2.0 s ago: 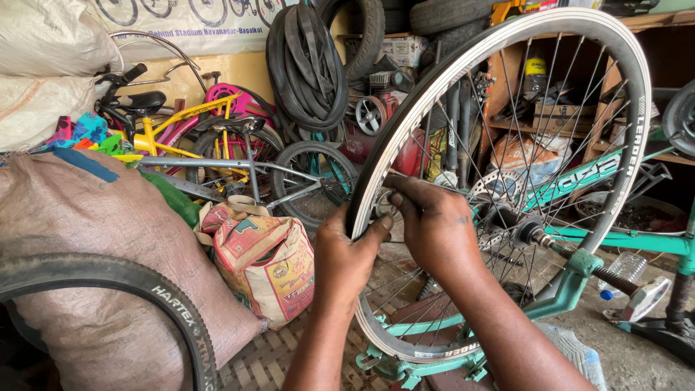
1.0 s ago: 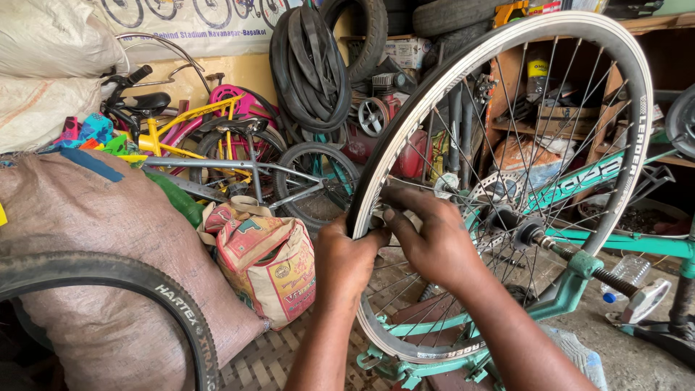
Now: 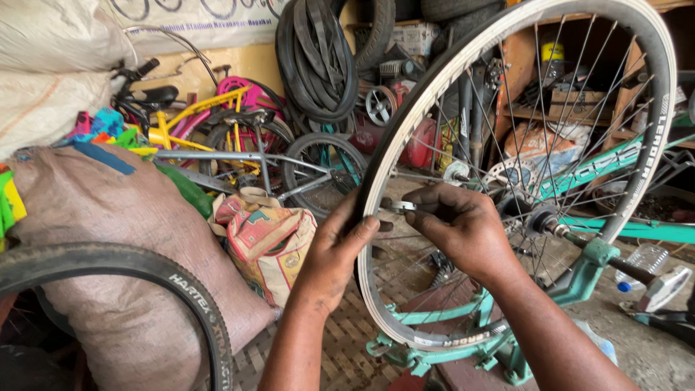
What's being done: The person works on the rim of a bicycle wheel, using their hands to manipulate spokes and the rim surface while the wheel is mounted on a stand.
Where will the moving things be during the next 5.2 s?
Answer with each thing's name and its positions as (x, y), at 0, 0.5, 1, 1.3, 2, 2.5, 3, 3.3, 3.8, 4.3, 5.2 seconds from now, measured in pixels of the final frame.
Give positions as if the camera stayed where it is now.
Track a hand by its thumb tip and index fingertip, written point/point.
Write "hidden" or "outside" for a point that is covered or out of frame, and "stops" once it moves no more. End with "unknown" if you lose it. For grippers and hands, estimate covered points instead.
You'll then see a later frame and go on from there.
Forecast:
small round metal spoke wrench: (402, 206) (401, 214) (396, 209) (394, 213) (395, 212) (392, 207) (395, 206) (394, 210) (395, 205) (390, 200) (411, 182)
left hand: (374, 219)/(370, 186) (376, 221)/(371, 184) (378, 221)/(372, 183) (377, 219)/(370, 181) (378, 222)/(371, 185) (377, 215)/(370, 178) (376, 213)/(371, 178) (377, 211)/(371, 176) (378, 213)/(372, 178) (379, 227)/(377, 199) (366, 211)/(380, 196)
right hand: (413, 219)/(412, 206) (413, 229)/(415, 218) (412, 214)/(416, 212) (407, 222)/(410, 213) (407, 202)/(406, 203) (403, 217)/(405, 222) (400, 226)/(399, 192) (394, 217)/(389, 190) (386, 219)/(381, 184) (400, 203)/(398, 197) (424, 193)/(422, 182)

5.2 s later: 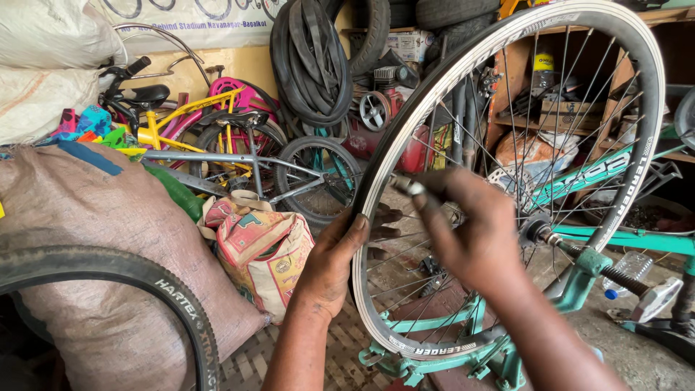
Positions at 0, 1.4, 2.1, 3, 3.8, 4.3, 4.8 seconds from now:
silver-rimmed spoked bicycle wheel: (507, 189) (513, 187) (514, 186) (512, 190) (511, 190) (506, 194) (501, 203)
small round metal spoke wrench: (408, 187) (395, 206) (395, 206) (391, 213) (393, 206) (404, 214) (392, 211)
left hand: (363, 215)/(376, 200) (369, 212)/(375, 188) (370, 215)/(375, 194) (369, 218)/(374, 196) (370, 212)/(380, 203) (374, 236)/(381, 220) (373, 231)/(373, 199)
right hand: (421, 198)/(420, 187) (387, 224)/(397, 184) (389, 217)/(388, 195) (387, 232)/(397, 222) (389, 228)/(397, 220) (404, 235)/(415, 209) (402, 213)/(401, 208)

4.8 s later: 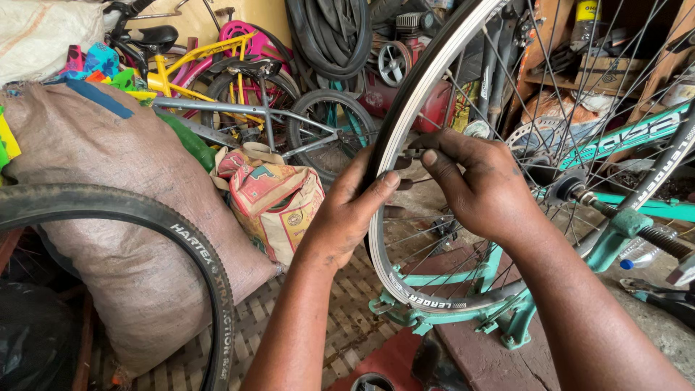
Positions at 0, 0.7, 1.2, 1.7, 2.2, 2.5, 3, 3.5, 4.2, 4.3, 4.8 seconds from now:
silver-rimmed spoked bicycle wheel: (538, 148) (541, 143) (544, 138) (542, 141) (543, 138) (541, 137) (527, 141) (535, 147) (522, 165) (525, 159) (530, 158)
small round metal spoke wrench: (416, 154) (421, 152) (415, 155) (414, 158) (413, 157) (422, 156) (409, 206) (413, 214) (402, 226) (399, 232) (401, 238)
left hand: (394, 174)/(396, 143) (393, 173)/(400, 149) (394, 171)/(401, 145) (393, 173)/(400, 150) (394, 172)/(399, 148) (399, 177)/(403, 154) (393, 213)/(394, 207) (392, 217)/(398, 215) (358, 216)/(385, 219) (360, 221)/(388, 225) (365, 221)/(393, 228)
right hand: (427, 157)/(425, 152) (410, 174)/(420, 126) (415, 175)/(412, 122) (416, 166)/(409, 143) (415, 167)/(410, 145) (409, 164)/(412, 149) (401, 204)/(404, 194) (418, 237)/(414, 217) (418, 237)/(403, 220) (417, 239)/(402, 220) (415, 248)/(409, 228)

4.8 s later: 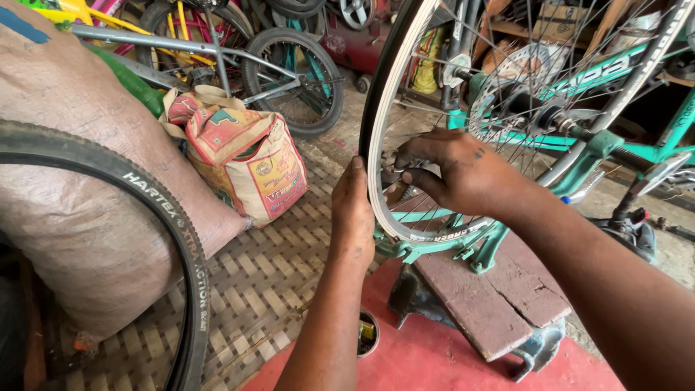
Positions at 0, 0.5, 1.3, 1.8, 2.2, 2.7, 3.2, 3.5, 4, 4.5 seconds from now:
silver-rimmed spoked bicycle wheel: (521, 87) (510, 87) (520, 85) (528, 75) (533, 74) (532, 74) (540, 72) (530, 73) stops
small round metal spoke wrench: (395, 171) (392, 160) (393, 163) (390, 153) (465, 91) (434, 167) (424, 150) (398, 143) stops
left hand: (355, 158)/(381, 166) (351, 155)/(374, 153) (348, 158)/(376, 157) (348, 158)/(379, 160) (382, 154)/(387, 161) (371, 136)/(379, 163) (365, 138)/(389, 146) (348, 143)/(377, 144) (349, 138)/(384, 142) (350, 139)/(380, 137)
right hand: (409, 180)/(403, 161) (398, 172)/(387, 142) (394, 173)/(392, 142) (397, 150)/(394, 140) (479, 95)/(477, 90) (429, 187)/(438, 168) (425, 171)/(433, 151) (410, 161)/(407, 141) (405, 165)/(405, 145) (393, 157)/(385, 137)

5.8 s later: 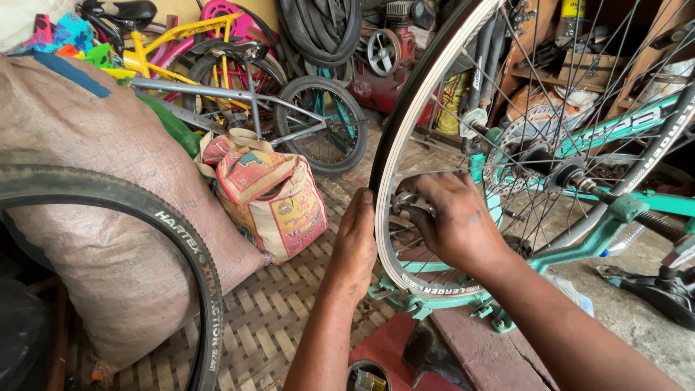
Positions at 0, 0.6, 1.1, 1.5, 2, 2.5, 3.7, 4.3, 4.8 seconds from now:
small round metal spoke wrench: (404, 201) (407, 205) (406, 206) (406, 205) (412, 204) (412, 219) (403, 216) (402, 219) (400, 208)
left hand: (363, 195)/(380, 187) (364, 202)/(393, 198) (363, 202)/(392, 199) (363, 202)/(393, 196) (366, 193)/(399, 200) (368, 193)/(398, 206) (369, 193)/(386, 183) (370, 192)/(383, 181) (367, 196)/(398, 196)
right hand: (414, 213)/(413, 192) (410, 222)/(407, 188) (409, 229)/(415, 216) (418, 228)/(411, 195) (421, 213)/(422, 196) (410, 214)/(411, 200) (406, 232)/(397, 200) (408, 227)/(410, 203) (398, 208)/(403, 226)

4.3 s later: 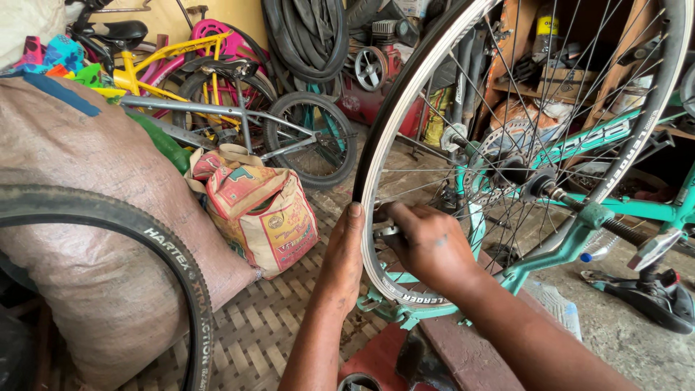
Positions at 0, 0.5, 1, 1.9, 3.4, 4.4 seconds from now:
small round metal spoke wrench: (386, 230) (383, 219) (387, 229) (391, 222) (398, 220) (384, 223)
left hand: (353, 205)/(367, 194) (350, 209)/(381, 208) (352, 206)/(364, 194) (362, 196)/(353, 175) (354, 212)/(377, 214) (353, 208)/(374, 205)
right hand: (391, 237)/(392, 215) (381, 219)/(387, 237) (389, 235)/(391, 223) (393, 243)/(390, 207) (397, 240)/(397, 198) (385, 234)/(378, 213)

